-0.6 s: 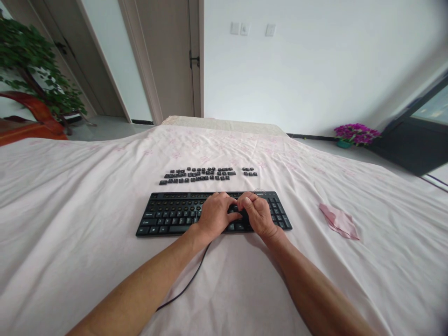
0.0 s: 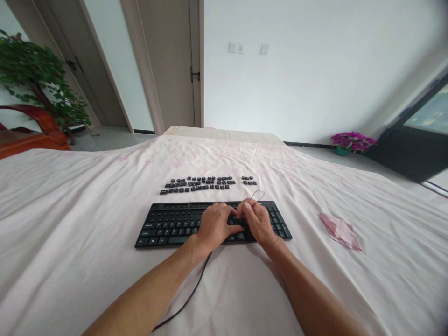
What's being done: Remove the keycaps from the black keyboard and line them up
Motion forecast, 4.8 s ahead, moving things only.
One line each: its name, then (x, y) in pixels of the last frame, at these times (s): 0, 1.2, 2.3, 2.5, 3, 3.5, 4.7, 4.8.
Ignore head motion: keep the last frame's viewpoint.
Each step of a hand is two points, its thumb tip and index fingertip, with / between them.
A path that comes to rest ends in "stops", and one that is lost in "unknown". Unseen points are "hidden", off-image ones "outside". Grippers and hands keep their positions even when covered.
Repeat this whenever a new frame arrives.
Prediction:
wire keycap puller: (246, 205) (253, 208) (287, 211) stops
large black Enter keycap: hidden (223, 214) (229, 212) (228, 210) (239, 188) stops
left hand: (243, 228)/(235, 218) (230, 216)/(228, 213) (225, 215)/(228, 213) (223, 215)/(227, 213) (179, 193)/(182, 188) (164, 195)/(165, 193) (161, 195)/(161, 192) (160, 195)/(160, 192)
right hand: (243, 202)/(240, 217) (256, 196)/(250, 210) (233, 223)/(223, 207) (232, 222)/(223, 211) (242, 195)/(239, 187) (239, 194)/(236, 188) (249, 190)/(248, 184) (261, 191)/(261, 187)

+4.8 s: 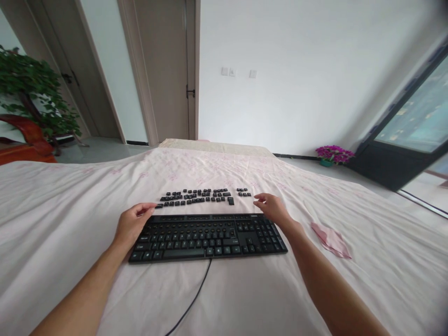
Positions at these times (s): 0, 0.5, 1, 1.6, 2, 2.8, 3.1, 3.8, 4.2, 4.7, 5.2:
wire keycap puller: (281, 222) (281, 222) (281, 218) (289, 206) (283, 206) (261, 208) (254, 210) (250, 213) (250, 214) (251, 215) (252, 219)
left hand: (155, 209)/(155, 206) (156, 211)/(157, 208) (156, 211)/(156, 208) (156, 215)/(156, 211) (156, 215)/(156, 212) (157, 214)/(157, 211) (157, 214)/(157, 211) (158, 213)/(158, 211) (157, 212)/(158, 209) (241, 227)/(239, 220) (248, 227)/(241, 230)
right hand: (256, 203)/(255, 198) (276, 225)/(275, 217) (275, 221)/(275, 212) (281, 206)/(280, 203) (280, 201)/(272, 206) (254, 212)/(251, 217) (247, 217)/(246, 224) (246, 219)/(245, 227) (244, 217)/(242, 223) (248, 214)/(242, 224) (251, 216)/(246, 225)

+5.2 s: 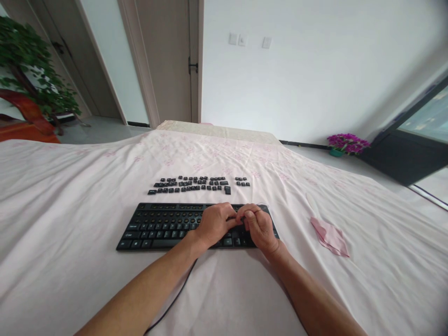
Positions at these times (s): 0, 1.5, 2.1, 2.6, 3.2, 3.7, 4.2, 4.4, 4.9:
small black keycap: (236, 219) (231, 208) (224, 202) (226, 202) (243, 187) stops
left hand: (242, 220)/(235, 223) (231, 211)/(233, 207) (223, 205)/(226, 200) (226, 206)/(226, 200) (191, 203)/(195, 201) (193, 202)/(197, 204) stops
right hand: (245, 211)/(239, 219) (239, 205)/(235, 207) (239, 213)/(236, 206) (228, 205)/(223, 200) (244, 188)/(242, 185) (241, 189)/(239, 187) stops

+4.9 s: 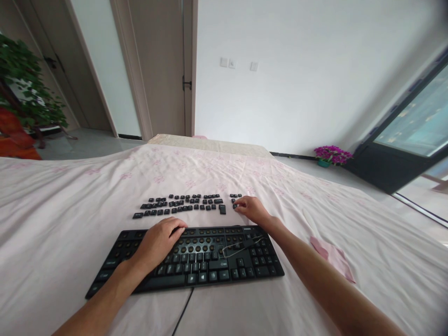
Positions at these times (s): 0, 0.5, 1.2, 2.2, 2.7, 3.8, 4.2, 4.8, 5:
wire keycap puller: (248, 243) (248, 243) (248, 243) (248, 243) (245, 248) (258, 233) (255, 237) (249, 245) (247, 247)
right hand: (237, 208)/(233, 205) (237, 208)/(233, 206) (235, 208)/(233, 208) (239, 205)/(235, 205) (246, 251)/(234, 248) (254, 220)/(251, 229) (251, 226)/(247, 236) (243, 237)/(240, 246) (244, 236)/(238, 244)

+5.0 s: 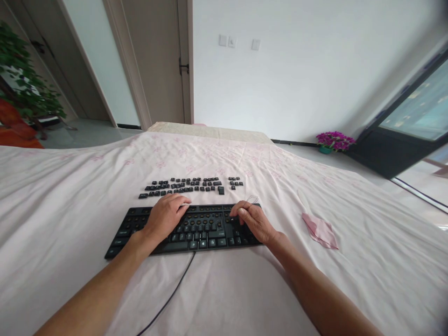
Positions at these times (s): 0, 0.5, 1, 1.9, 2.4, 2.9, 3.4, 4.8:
wire keycap puller: (241, 216) (242, 216) (245, 216) (250, 214) (231, 228) stops
small black keycap: hidden hidden (236, 218) (229, 211) (216, 205) (220, 206) (223, 207) (238, 187)
left hand: (190, 206)/(193, 205) (239, 222)/(233, 219) (238, 222)/(236, 216) (230, 216)/(231, 211) (219, 209)/(219, 203) (222, 209)/(222, 203) (222, 205)/(223, 205) (210, 207)/(214, 206)
right hand: (239, 209)/(234, 217) (240, 212)/(235, 221) (246, 208)/(239, 219) (248, 209)/(236, 208) (233, 226)/(221, 225) (226, 211)/(221, 202) (227, 208)/(222, 204) (243, 187)/(241, 185)

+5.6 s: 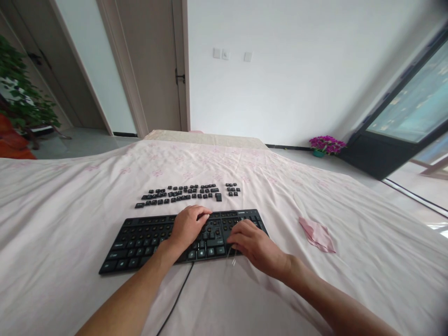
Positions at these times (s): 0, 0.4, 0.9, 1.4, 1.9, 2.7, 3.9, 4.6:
wire keycap puller: (235, 241) (253, 213) (245, 220) (241, 222) (244, 221) (241, 222) (249, 219) (251, 229)
small black keycap: hidden hidden hidden hidden hidden (238, 227) (238, 227) (234, 218)
left hand: (208, 215)/(212, 214) (208, 216)/(212, 214) (208, 216)/(212, 214) (209, 217)/(213, 216) (209, 220)/(213, 218) (212, 222)/(216, 219) (242, 233)/(239, 225) (240, 221)/(238, 218)
right hand: (236, 242)/(228, 242) (254, 209)/(249, 212) (242, 216)/(241, 223) (238, 218)/(236, 224) (240, 216)/(238, 223) (239, 218)/(237, 222) (247, 217)/(242, 223) (242, 225)/(237, 224)

